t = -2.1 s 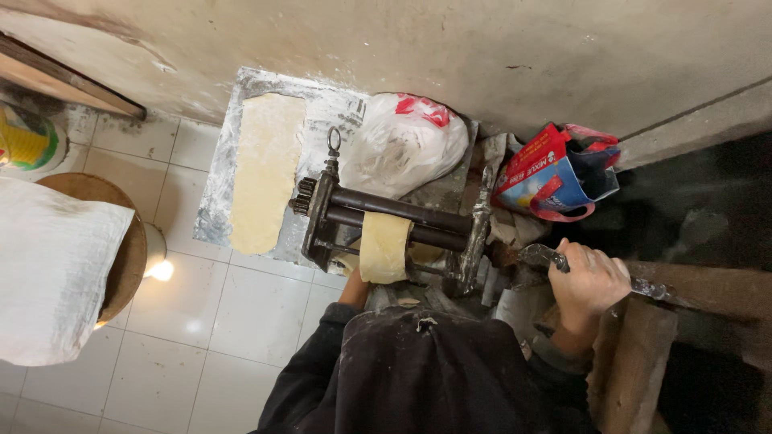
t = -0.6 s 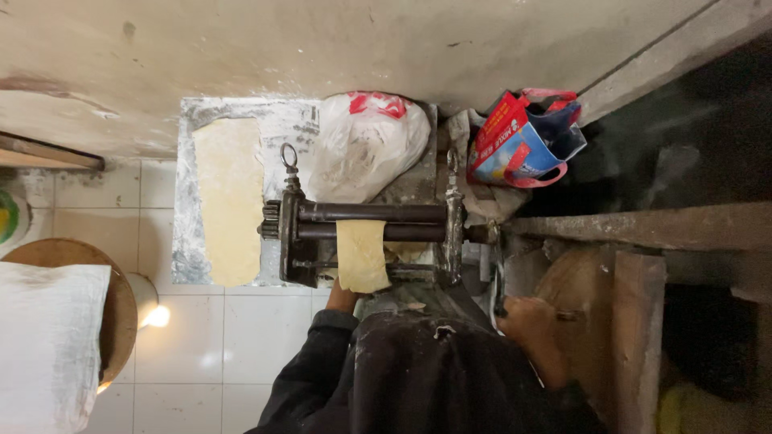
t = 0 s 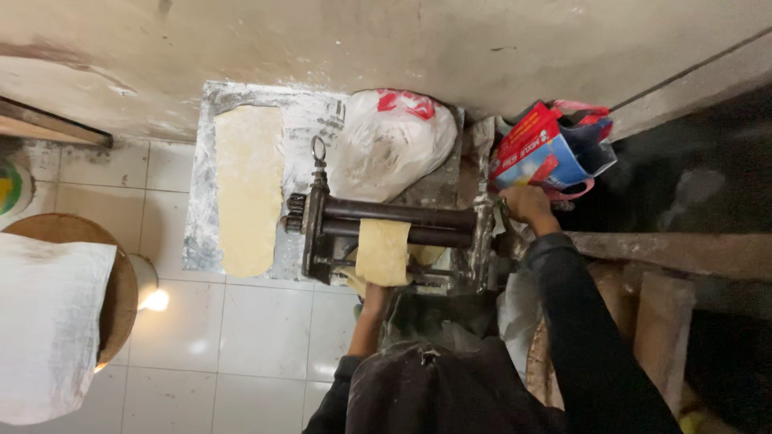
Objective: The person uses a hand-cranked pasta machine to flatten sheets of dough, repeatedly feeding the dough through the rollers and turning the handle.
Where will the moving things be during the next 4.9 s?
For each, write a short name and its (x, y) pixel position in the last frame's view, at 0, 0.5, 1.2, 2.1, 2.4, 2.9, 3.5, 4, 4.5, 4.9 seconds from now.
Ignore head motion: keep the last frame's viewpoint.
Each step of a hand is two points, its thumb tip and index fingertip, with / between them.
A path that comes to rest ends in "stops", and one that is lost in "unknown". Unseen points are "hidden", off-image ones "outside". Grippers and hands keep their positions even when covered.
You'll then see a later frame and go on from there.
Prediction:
metal crank handle: (511, 207) (573, 293) (515, 212) (584, 256) (568, 171) (519, 241) (593, 277) (512, 218) (561, 321) (569, 178)
left hand: (381, 260)/(387, 248) (372, 272)/(375, 262) (365, 297)/(358, 300) (377, 252)/(376, 243) (372, 261)/(374, 253) (359, 254)/(359, 239) (343, 227)/(349, 211) (348, 227)/(353, 225) (331, 233)/(344, 230) (343, 230)/(355, 225)
right hand: (501, 192)/(501, 191) (558, 282)/(572, 290) (498, 196)/(506, 201) (569, 235)/(578, 244) (557, 170)/(553, 163) (492, 234)/(504, 235) (610, 242)/(596, 275) (500, 222)/(504, 222) (542, 305)/(559, 313) (557, 177)/(558, 175)

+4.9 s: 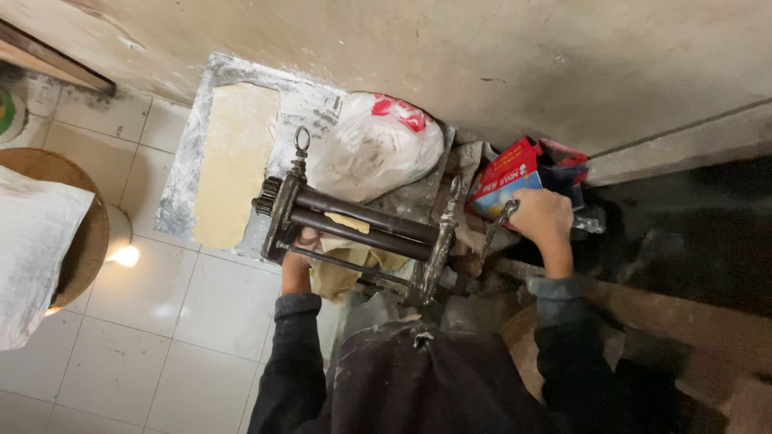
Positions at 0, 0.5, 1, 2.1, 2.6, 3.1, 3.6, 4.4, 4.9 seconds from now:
metal crank handle: (521, 209) (466, 267) (527, 276) (448, 252) stops
pale yellow dough sheet: (343, 258) (338, 255) (337, 262) (16, 273) (103, 165) (208, 178) (215, 175) stops
left hand: (314, 218)/(327, 216) (321, 222)/(333, 216) (346, 245)/(349, 243) outside (25, 213)/(61, 199) (190, 218)/(201, 220) (236, 124)/(235, 110) (226, 220)/(232, 192) (206, 219)/(207, 205)
right hand: (516, 207)/(517, 205) (439, 273)/(450, 277) (519, 258)/(527, 263) (154, 308)/(147, 281) (152, 188)/(152, 172) (199, 248)/(212, 226) (207, 219)/(214, 200) (228, 221)/(234, 212) (218, 236)/(222, 233)

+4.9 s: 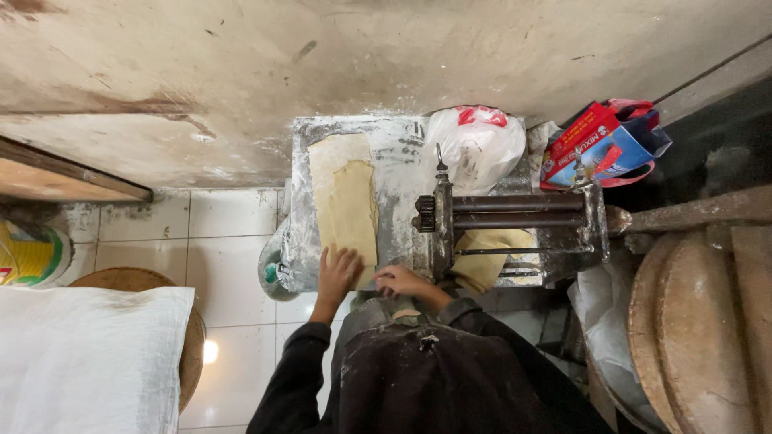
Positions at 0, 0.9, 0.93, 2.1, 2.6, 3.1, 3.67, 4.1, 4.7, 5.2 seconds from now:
metal crank handle: (616, 219) (616, 219) (616, 219) (646, 297) (649, 157) (581, 202) (692, 247) (596, 240) (592, 199) (686, 194)
pale yellow dough sheet: (350, 223) (390, 234) (395, 225) (523, 250) (484, 246) (492, 253) (483, 259) (482, 261) (482, 269) (485, 263)
left hand: (360, 268)/(359, 255) (365, 237)/(377, 219) (375, 231)/(386, 214) (521, 280)/(503, 282) (465, 269)/(461, 251) (463, 253)/(469, 248) (470, 265)/(468, 261) (473, 284)/(468, 276) (485, 302)/(484, 297) (485, 308)/(486, 305)
right hand: (375, 281)/(370, 279) (457, 282)/(455, 274) (473, 273)/(470, 265) (627, 284)/(645, 290) (645, 162)/(642, 153) (575, 198)/(576, 199) (680, 224)/(692, 240) (570, 241)/(580, 239) (579, 178)/(587, 178) (675, 174)/(691, 189)

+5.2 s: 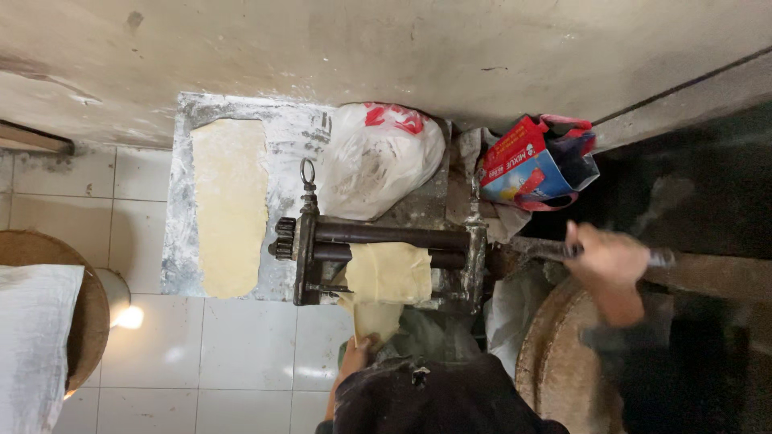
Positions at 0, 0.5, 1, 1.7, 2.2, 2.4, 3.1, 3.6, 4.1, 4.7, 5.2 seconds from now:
metal crank handle: (579, 251) (511, 322) (506, 226) (570, 206) (503, 264) stops
pale yellow dough sheet: (385, 283) (377, 284) (370, 289) (356, 300) (332, 333) (270, 377) (77, 306) (227, 241) (248, 206) (237, 204) (244, 207)
left hand: (372, 334)/(377, 328) (362, 342)/(368, 340) (346, 352)/(353, 345) (315, 363)/(321, 353) (294, 382)/(307, 347) (211, 410)/(245, 365) outside (193, 181)/(207, 182) (203, 115)/(212, 111) (193, 242)/(184, 237) (209, 256)/(200, 260)
right hand: (571, 228)/(586, 246) (496, 324)/(516, 331) (497, 204)/(498, 204) (556, 195)/(566, 199) (533, 241)/(537, 233) (543, 240)/(548, 241) (39, 375)/outside (201, 185)/(203, 176) (359, 141)/(363, 143) (326, 223)/(333, 215) (306, 176)/(319, 169)

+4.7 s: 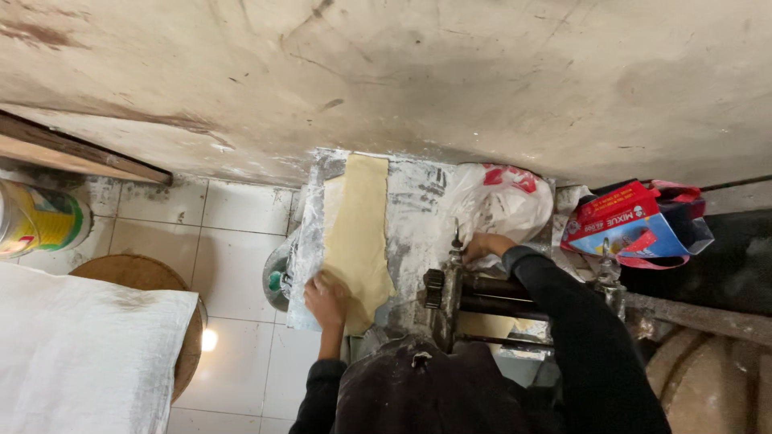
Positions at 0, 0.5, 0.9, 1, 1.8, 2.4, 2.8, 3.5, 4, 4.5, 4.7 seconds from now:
thick yellow dough strip: (487, 328) (487, 328) (487, 328) (487, 328) (487, 328) (487, 328) (487, 328) (487, 328) (481, 319) (489, 402) (503, 413)
left hand: (329, 276)/(318, 269) (336, 288)/(327, 291) (337, 308)/(326, 304) (334, 318)/(325, 311) (286, 378)/(294, 367) (244, 375)/(246, 379) (285, 334)/(283, 333) (334, 355)/(331, 349) (365, 389)/(361, 382) (448, 398)/(452, 357) (493, 394)/(499, 375)
right hand: (457, 270)/(457, 262) (457, 231)/(465, 224) (464, 184)/(480, 172) (426, 191)/(434, 183) (349, 207)/(359, 186) (356, 223)/(368, 212) (363, 320)/(373, 308) (468, 322)/(488, 308) (486, 295)/(487, 287) (501, 396)/(502, 382) (526, 421)/(534, 409)

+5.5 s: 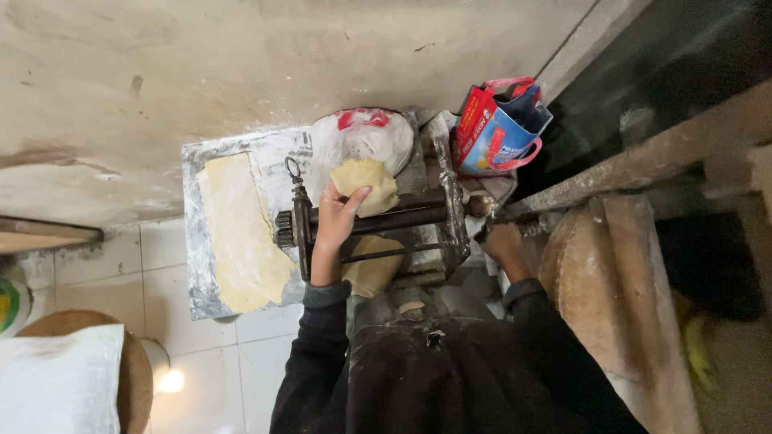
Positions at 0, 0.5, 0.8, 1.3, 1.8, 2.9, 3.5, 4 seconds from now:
metal crank handle: (492, 234) (544, 259) (528, 158) (482, 173) (490, 199) (500, 244) (490, 208) (534, 156)
thick yellow dough strip: (365, 187) (379, 198) (387, 197) (395, 245) (397, 241) (398, 250) (399, 249) (397, 239)
left hand: (368, 188)/(364, 171) (380, 204)/(378, 192) (389, 207)/(386, 194) (368, 283)/(375, 275) (381, 264)/(376, 245) (383, 250)/(376, 236) (385, 248)/(384, 242) (387, 240)/(387, 229)
right hand: (478, 237)/(488, 235) (530, 243)/(540, 252) (523, 149)/(527, 155) (478, 169)/(472, 168) (473, 199)/(477, 195) (481, 258)/(496, 260) (472, 213)/(482, 212) (523, 141)/(530, 147)

